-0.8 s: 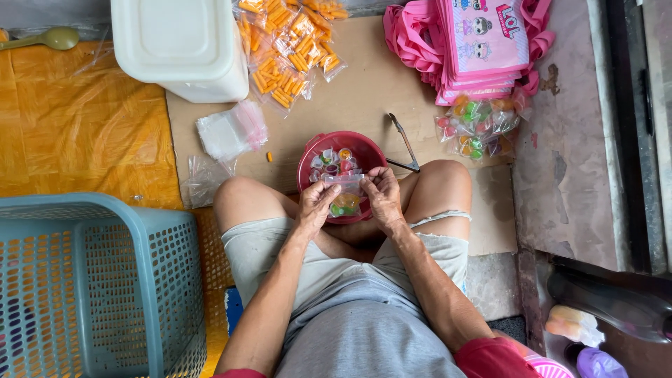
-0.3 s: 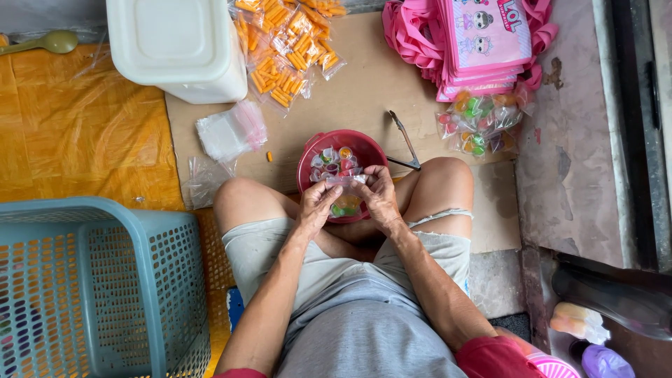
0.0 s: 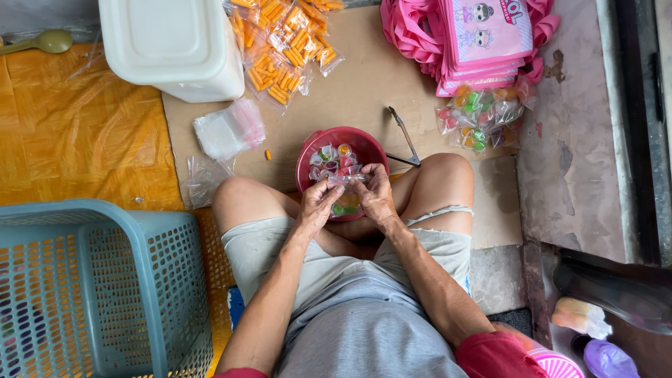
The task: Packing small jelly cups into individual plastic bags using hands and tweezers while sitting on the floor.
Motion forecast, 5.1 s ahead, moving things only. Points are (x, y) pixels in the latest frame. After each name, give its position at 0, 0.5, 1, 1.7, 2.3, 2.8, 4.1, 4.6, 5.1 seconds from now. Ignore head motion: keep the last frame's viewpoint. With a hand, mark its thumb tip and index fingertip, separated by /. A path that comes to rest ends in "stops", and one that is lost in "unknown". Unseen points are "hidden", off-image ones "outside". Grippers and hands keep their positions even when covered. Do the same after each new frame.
clear bag filled with jelly cups: (344, 196) (345, 193) (344, 192) (348, 191) (345, 199) (451, 134) (470, 117) stops
small clear plastic bag: hidden hidden hidden hidden hidden hidden (345, 170) (334, 191) (323, 184)
left hand: (347, 183)/(348, 189) (350, 191)/(342, 179) (339, 189)/(328, 175) (329, 187)/(323, 182) (337, 179)/(330, 175) (272, 150)/(267, 147) (338, 196)/(339, 187) (342, 200)/(337, 189) (338, 191)/(328, 187)
right hand: (352, 179)/(362, 170) (349, 185)/(363, 174) (347, 187)/(361, 176) (363, 179)/(373, 174) (356, 183)/(357, 186) (468, 141)/(475, 136) (351, 186)/(354, 181) (338, 197)/(349, 192) (338, 195)/(347, 183)

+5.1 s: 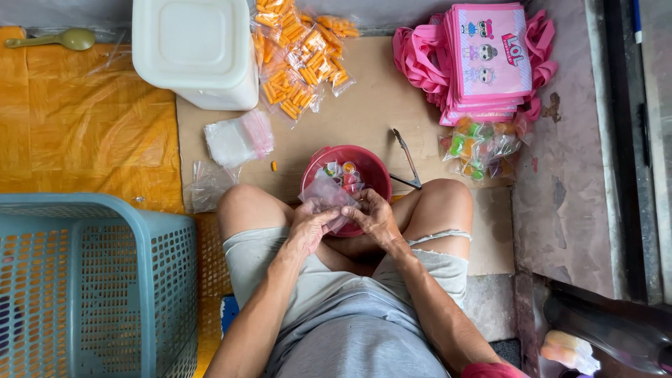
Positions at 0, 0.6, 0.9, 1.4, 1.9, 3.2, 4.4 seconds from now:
small clear plastic bag: (329, 198) (315, 198) (312, 193) (331, 199) (298, 193) (295, 185) (308, 191)
metal tongs: (406, 166) (402, 157) (385, 218) (351, 210) (394, 215) (407, 168) (407, 168)
left hand: (343, 206)/(333, 201) (327, 190)/(321, 195) (322, 183)/(316, 188) (346, 202)/(336, 194) (305, 180)/(303, 175) (298, 174)/(300, 170) (331, 191)/(321, 182)
right hand: (343, 210)/(352, 199) (419, 178)/(423, 161) (404, 243)/(402, 224) (369, 236)/(367, 217) (412, 241)/(412, 215) (350, 186)/(344, 168) (326, 199)/(328, 192)

